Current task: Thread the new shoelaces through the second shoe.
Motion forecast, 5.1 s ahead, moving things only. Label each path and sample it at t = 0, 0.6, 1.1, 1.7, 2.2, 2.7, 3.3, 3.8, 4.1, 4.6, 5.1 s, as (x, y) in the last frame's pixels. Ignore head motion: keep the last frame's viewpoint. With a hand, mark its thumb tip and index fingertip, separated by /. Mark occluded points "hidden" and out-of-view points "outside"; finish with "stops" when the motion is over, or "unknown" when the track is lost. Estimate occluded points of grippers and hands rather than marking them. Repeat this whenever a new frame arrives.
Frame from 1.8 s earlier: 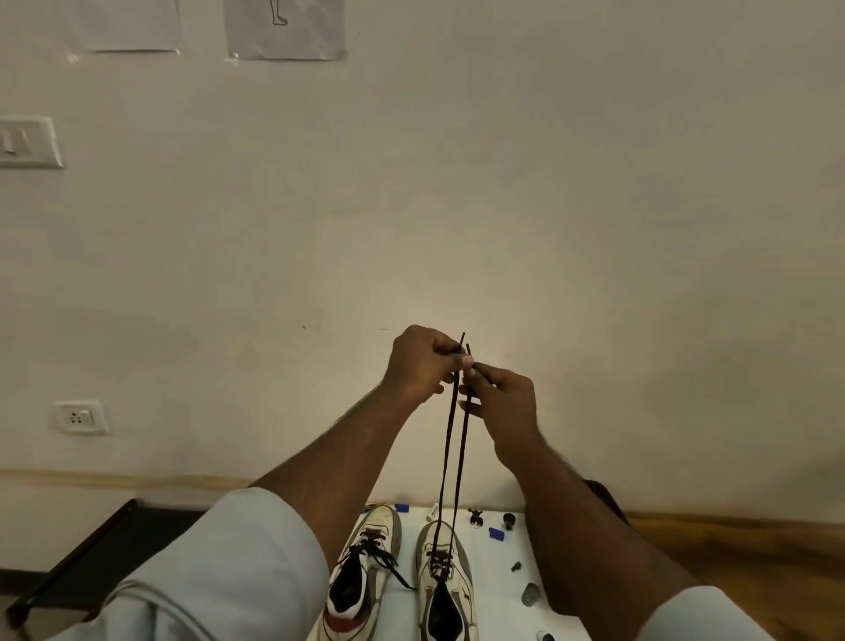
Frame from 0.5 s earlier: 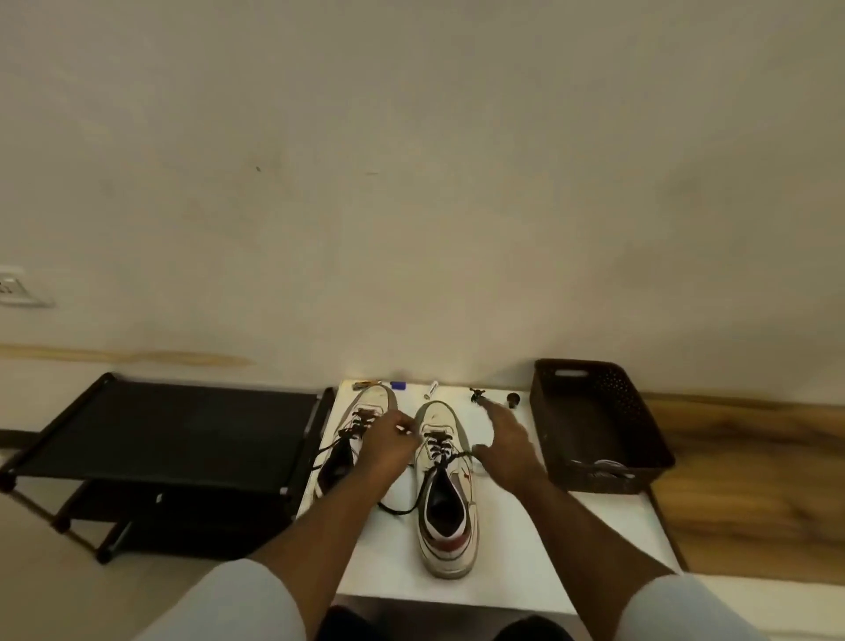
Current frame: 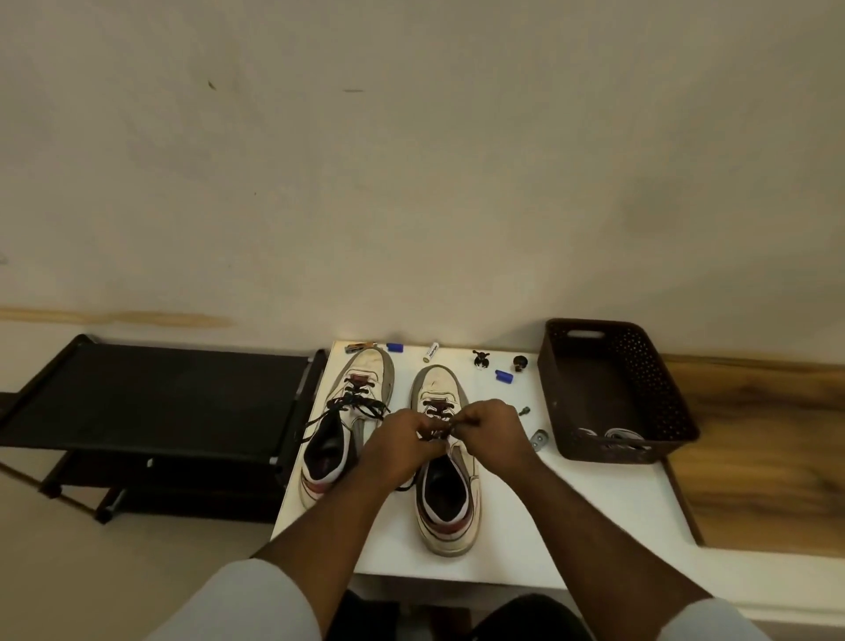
black shoelace: (442, 427) (454, 429) (454, 428) (468, 372) (467, 365) (457, 364) (460, 364) (437, 409) (440, 416) (439, 420) (444, 425)
left hand: (447, 445)/(451, 429) (448, 442)/(439, 448) (435, 250)/(433, 277) (486, 101)/(490, 116) (504, 54)/(498, 39) (498, 19)/(502, 18) (420, 322)/(420, 275) (434, 447)/(438, 435) (430, 427)/(436, 427) (424, 423)/(422, 432) (445, 444)/(449, 423)
right hand: (458, 427)/(449, 424) (480, 427)/(487, 433) (480, 265)/(455, 263) (495, 162)/(490, 155) (494, 115)/(485, 112) (470, 127)/(462, 133) (458, 344)/(463, 338) (456, 441)/(435, 420) (455, 438)/(450, 432) (464, 426)/(468, 440) (469, 405)/(459, 416)

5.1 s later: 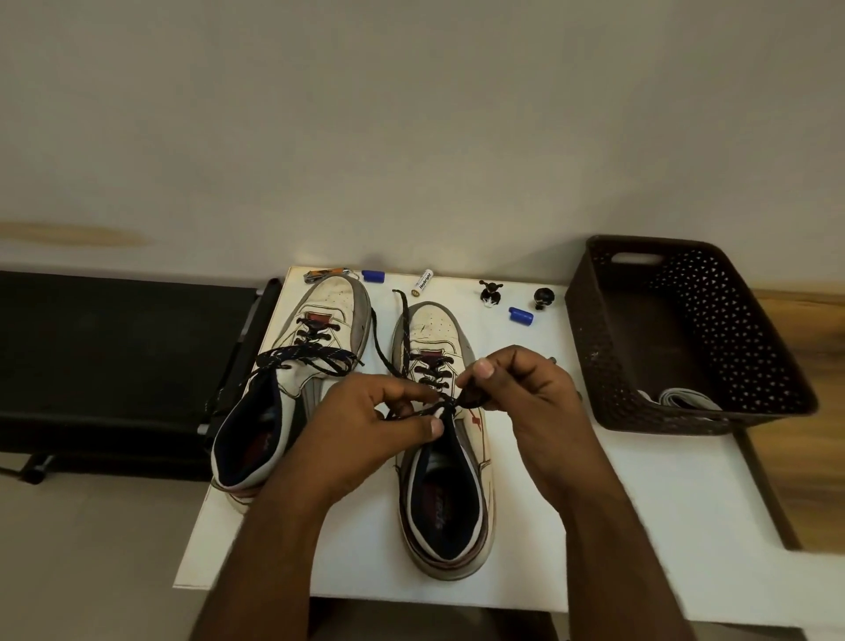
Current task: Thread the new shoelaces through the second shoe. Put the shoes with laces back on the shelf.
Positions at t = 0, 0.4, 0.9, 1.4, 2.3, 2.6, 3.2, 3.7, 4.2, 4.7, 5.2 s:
white sneaker with black laces: (288, 383) (288, 383) (288, 383) (288, 383) (288, 383) (288, 383) (288, 383) (288, 383) (300, 396) outside outside
white sneaker with black laces: (442, 439) (442, 439) (442, 439) (442, 439) (442, 439) (442, 439) (442, 439) (442, 439) (433, 432) (113, 283) (46, 314)
black shoelace: (440, 394) (443, 393) (433, 376) (438, 382) (430, 388) (439, 398) (443, 409) (424, 400) (424, 400) (102, 201) (27, 260)
left hand: (440, 421)/(447, 389) (429, 422)/(397, 439) (417, 364)/(429, 340) (437, 377)/(410, 355) (413, 347)/(393, 321) (449, 352)/(448, 379) (416, 460)/(380, 477) (412, 434)/(392, 435) (248, 525)/(254, 478) outside outside
right hand: (481, 362)/(463, 377) (490, 357)/(481, 376) (458, 381)/(445, 344) (454, 404)/(451, 339) (437, 394)/(455, 400) (450, 387)/(480, 392) (473, 390)/(506, 395) (481, 394)/(514, 362) (433, 588)/(426, 526) outside outside

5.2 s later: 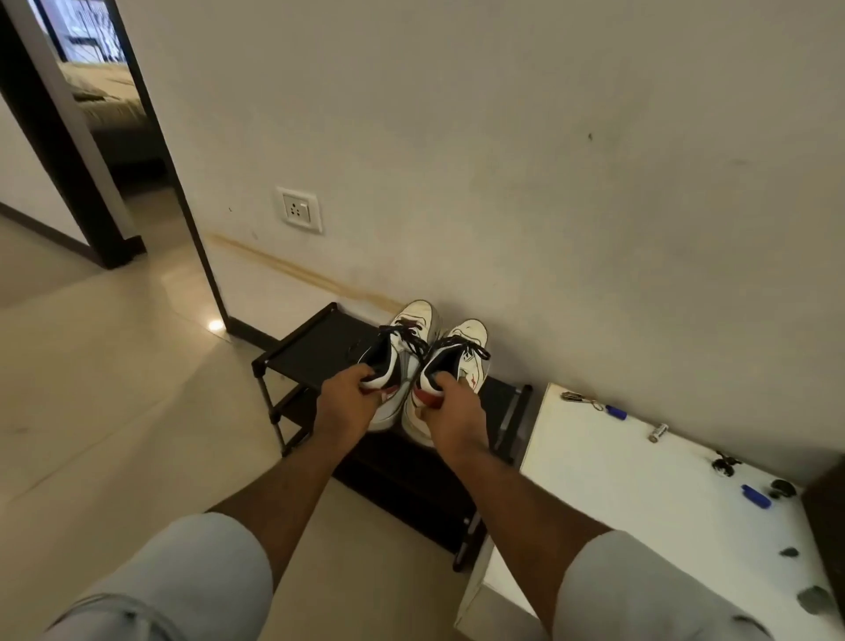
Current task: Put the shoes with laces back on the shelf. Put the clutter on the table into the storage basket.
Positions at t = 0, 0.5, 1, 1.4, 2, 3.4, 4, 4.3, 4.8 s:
white sneaker with black laces: (396, 359) (393, 377) (387, 361) stops
white sneaker with black laces: (449, 373) (438, 390) stops
black shoelace: (461, 344) (445, 370) stops
grey oval piece: (815, 600) (815, 600) (815, 600) (815, 600) (815, 600) (815, 600) (806, 640) outside outside
small dark screw: (788, 552) (788, 552) (788, 552) (788, 552) (788, 552) (788, 552) (788, 559) outside hidden
left hand: (384, 394)/(378, 377) (382, 406)/(380, 390) (474, 467)/(476, 411) (686, 607)/(683, 563) outside (794, 512)/(791, 505) (793, 554)/(780, 549) outside outside
right hand: (421, 406)/(425, 377) (405, 416)/(408, 404) (485, 486)/(488, 448) (726, 633)/(719, 610) outside outside outside outside outside

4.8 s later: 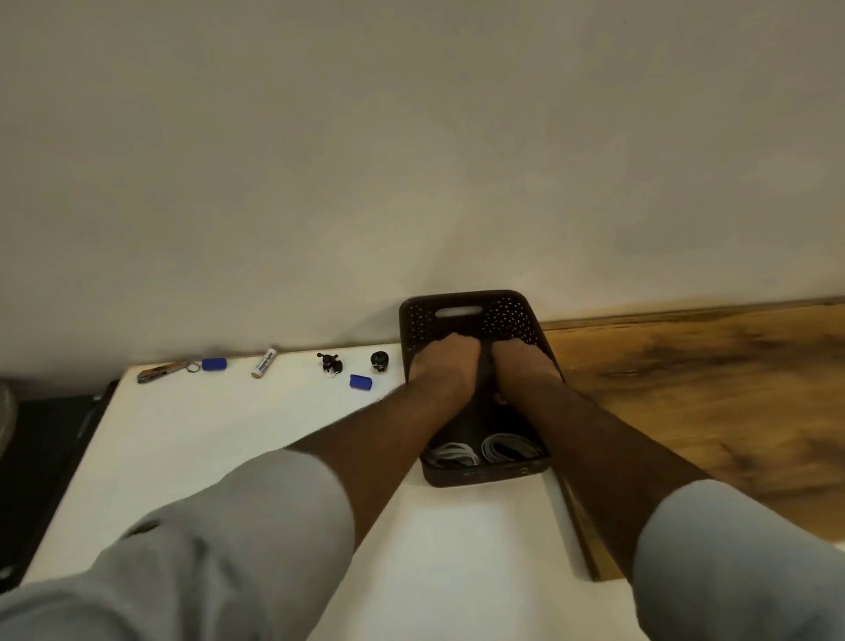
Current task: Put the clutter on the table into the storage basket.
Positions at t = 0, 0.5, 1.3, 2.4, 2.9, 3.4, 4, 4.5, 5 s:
small blue plastic cap: (360, 382) (357, 383) (426, 394) (502, 420) (502, 420) hidden hidden hidden hidden
white battery: (264, 362) (264, 362) (340, 397) (447, 400) (447, 400) (447, 400) (447, 400) (447, 400) hidden
small blue plastic cap: (214, 363) (214, 363) (214, 363) hidden (207, 382) (381, 381) hidden hidden hidden
orange and metal clipper with ring: (160, 371) (160, 371) (160, 371) (160, 371) (176, 367) (314, 387) hidden hidden hidden
left hand: (463, 368)/(464, 359) (282, 394)/(282, 393) (338, 412)/(331, 408) (219, 384)/(227, 377) (159, 373)/(157, 374) (298, 394)/(303, 396) (455, 361)/(455, 349) (322, 353)/(325, 336) (329, 362)/(317, 363)
right hand: (500, 373)/(495, 362) (357, 384)/(347, 380) (416, 410)/(409, 379) (316, 371)/(317, 369) (206, 378)/(201, 375) (374, 393)/(365, 374) (489, 370)/(485, 361) (388, 340)/(376, 335) (360, 347)/(359, 347)

